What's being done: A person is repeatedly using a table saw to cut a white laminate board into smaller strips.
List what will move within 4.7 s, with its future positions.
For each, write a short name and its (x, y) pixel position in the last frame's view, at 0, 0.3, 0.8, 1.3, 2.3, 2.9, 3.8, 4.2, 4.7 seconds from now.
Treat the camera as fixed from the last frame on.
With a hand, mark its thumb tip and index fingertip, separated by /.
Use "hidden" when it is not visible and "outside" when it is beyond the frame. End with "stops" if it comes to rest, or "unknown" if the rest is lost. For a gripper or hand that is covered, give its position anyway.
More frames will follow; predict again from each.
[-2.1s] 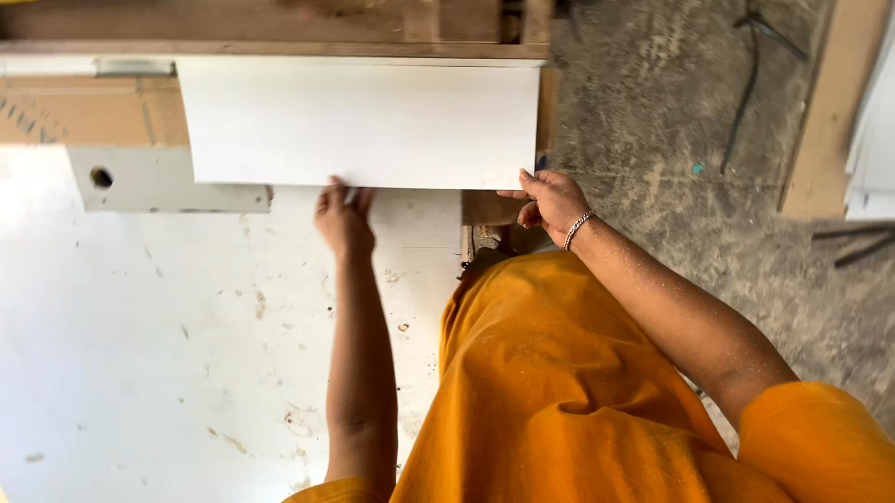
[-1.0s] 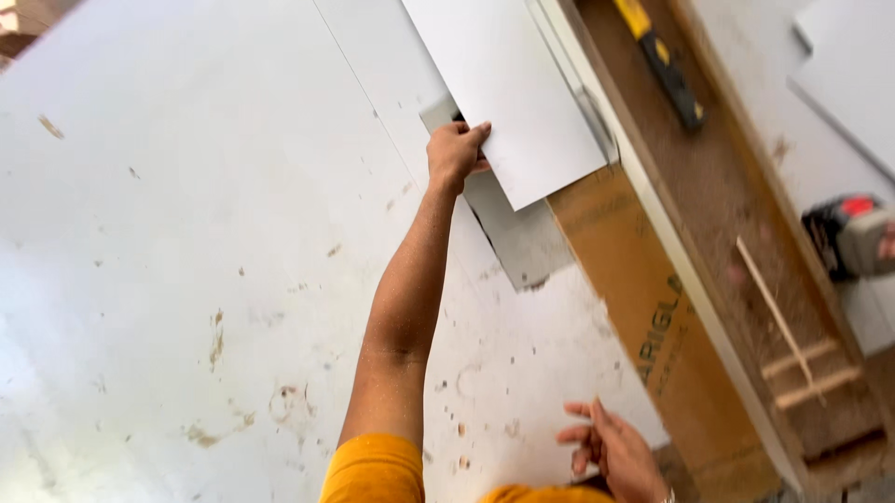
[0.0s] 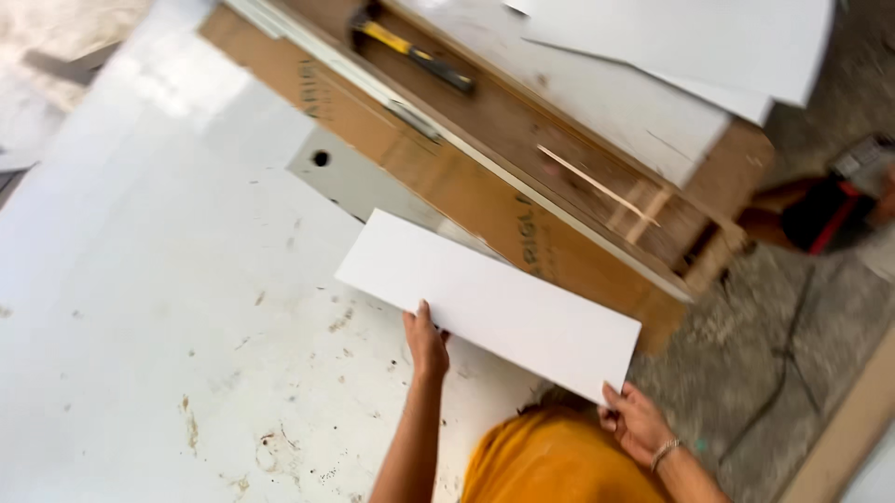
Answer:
white laminate board: (487, 303) (570, 293) (568, 264) (482, 210) (266, 83) (397, 213) (611, 279) (572, 252) (483, 196)
left hand: (421, 304)/(419, 296) (508, 287)/(507, 282) (500, 255)/(499, 263) (461, 236)/(457, 246) (307, 140)/(306, 152) (462, 285)/(458, 289) (551, 277)/(549, 286) (517, 254)/(512, 264) (504, 253)/(501, 258)
right hand: (603, 388)/(602, 387) (674, 399)/(665, 409) (671, 369)/(667, 383) (582, 311)/(575, 321) (522, 315)/(507, 336) (527, 301)/(517, 316) (712, 388)/(701, 397) (676, 360)/(665, 370) (583, 297)/(578, 311)

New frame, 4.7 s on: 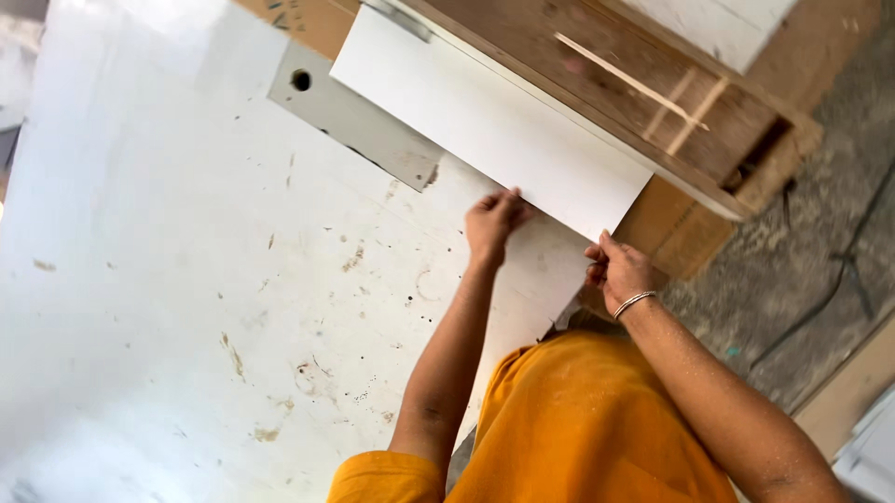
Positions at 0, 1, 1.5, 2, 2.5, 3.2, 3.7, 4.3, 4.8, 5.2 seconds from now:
white laminate board: (489, 123) (312, 47) (395, 145) (547, 217) (651, 211) (586, 170) (505, 125) (407, 76) (344, 34) (296, 27)
left hand: (515, 189)/(513, 193) (296, 68)/(303, 74) (490, 227)/(486, 233) (479, 218)/(476, 219) (570, 203)/(561, 207) (513, 173)/(504, 179) (486, 164)/(480, 159) (473, 153)/(475, 158) (353, 73)/(357, 76) (343, 87)/(349, 94)
right hand: (605, 232)/(599, 246) (486, 245)/(481, 266) (524, 231)/(520, 242) (662, 322)/(661, 321) (758, 323)/(752, 329) (702, 279)/(687, 289) (624, 231)/(608, 247) (509, 164)/(496, 188) (505, 210)/(499, 238) (526, 216)/(523, 231)

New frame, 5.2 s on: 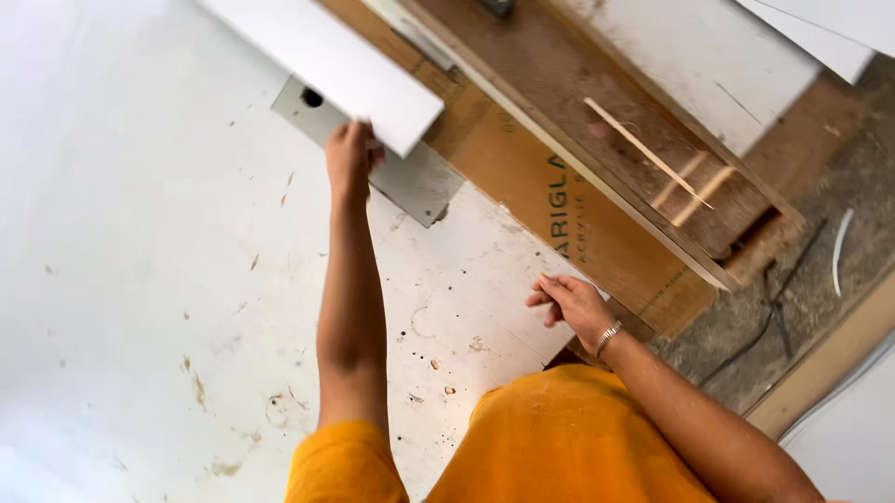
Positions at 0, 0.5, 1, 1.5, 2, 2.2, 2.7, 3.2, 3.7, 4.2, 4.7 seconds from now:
white laminate board: (324, 56) (507, 245) (638, 292) (654, 273) (600, 226) (568, 205) (471, 140) (383, 79) (328, 42) (464, 201) (597, 283)
left hand: (366, 124)/(369, 128) (554, 305)/(546, 306) (581, 276)/(567, 273) (592, 258)/(579, 259) (539, 224)/(530, 220) (532, 217)/(514, 207) (542, 230)/(538, 233) (433, 151)/(439, 152) (346, 90)/(354, 90) (538, 286)/(528, 289) (553, 266)/(543, 265)
right hand: (541, 276)/(534, 287) (607, 342)/(604, 347) (719, 393)/(713, 394) (741, 375)/(737, 374) (692, 334)/(691, 335) (666, 311)/(664, 313) (575, 245)/(577, 250) (536, 266)/(528, 273) (545, 277)/(531, 288) (580, 297)/(564, 308) (696, 375)/(692, 375)

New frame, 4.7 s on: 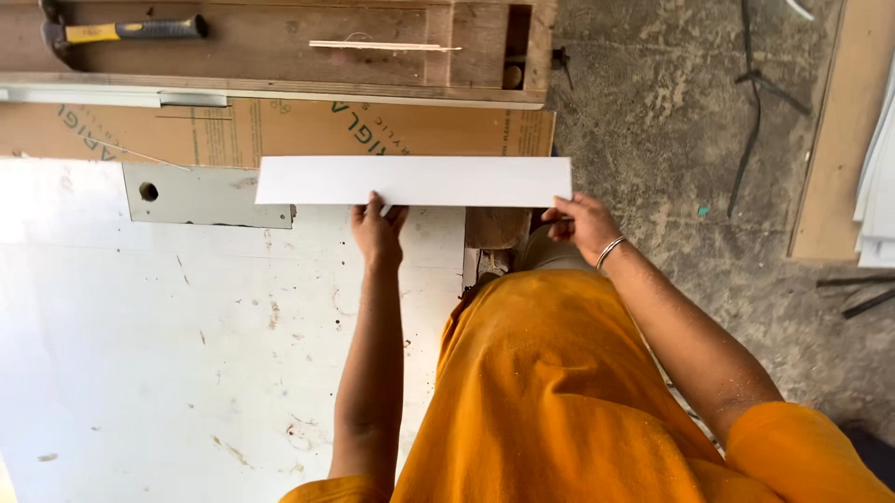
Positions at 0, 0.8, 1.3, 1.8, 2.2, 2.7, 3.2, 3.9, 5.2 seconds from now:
white laminate board: (415, 182) (470, 130) (395, 122) (311, 124) (237, 131) (131, 132) (38, 139) (363, 176) (383, 113)
left hand: (373, 193)/(374, 197) (420, 149)/(434, 155) (351, 142)/(371, 153) (355, 155)/(371, 163) (313, 154)/(328, 160) (218, 156)/(230, 155) (121, 150)/(139, 151) (354, 189)/(362, 191) (358, 139)/(353, 138)
right hand: (554, 198)/(556, 200) (613, 155)/(613, 159) (544, 149)/(542, 155) (450, 145)/(453, 153) (363, 148)/(358, 164) (335, 176)/(341, 191) unknown

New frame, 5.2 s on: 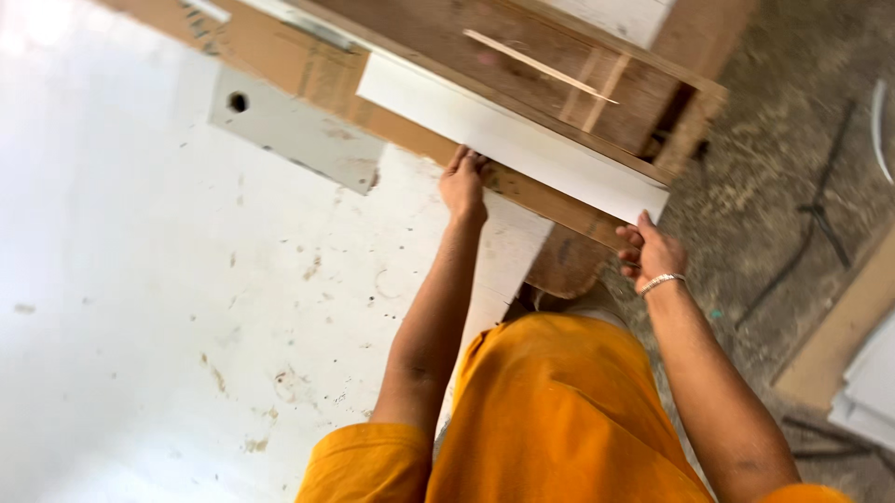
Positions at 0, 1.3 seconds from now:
white laminate board: (512, 140) (299, 58)
left hand: (475, 151)/(468, 146) (352, 105)/(364, 109)
right hand: (646, 210)/(630, 227) (383, 116)/(386, 159)

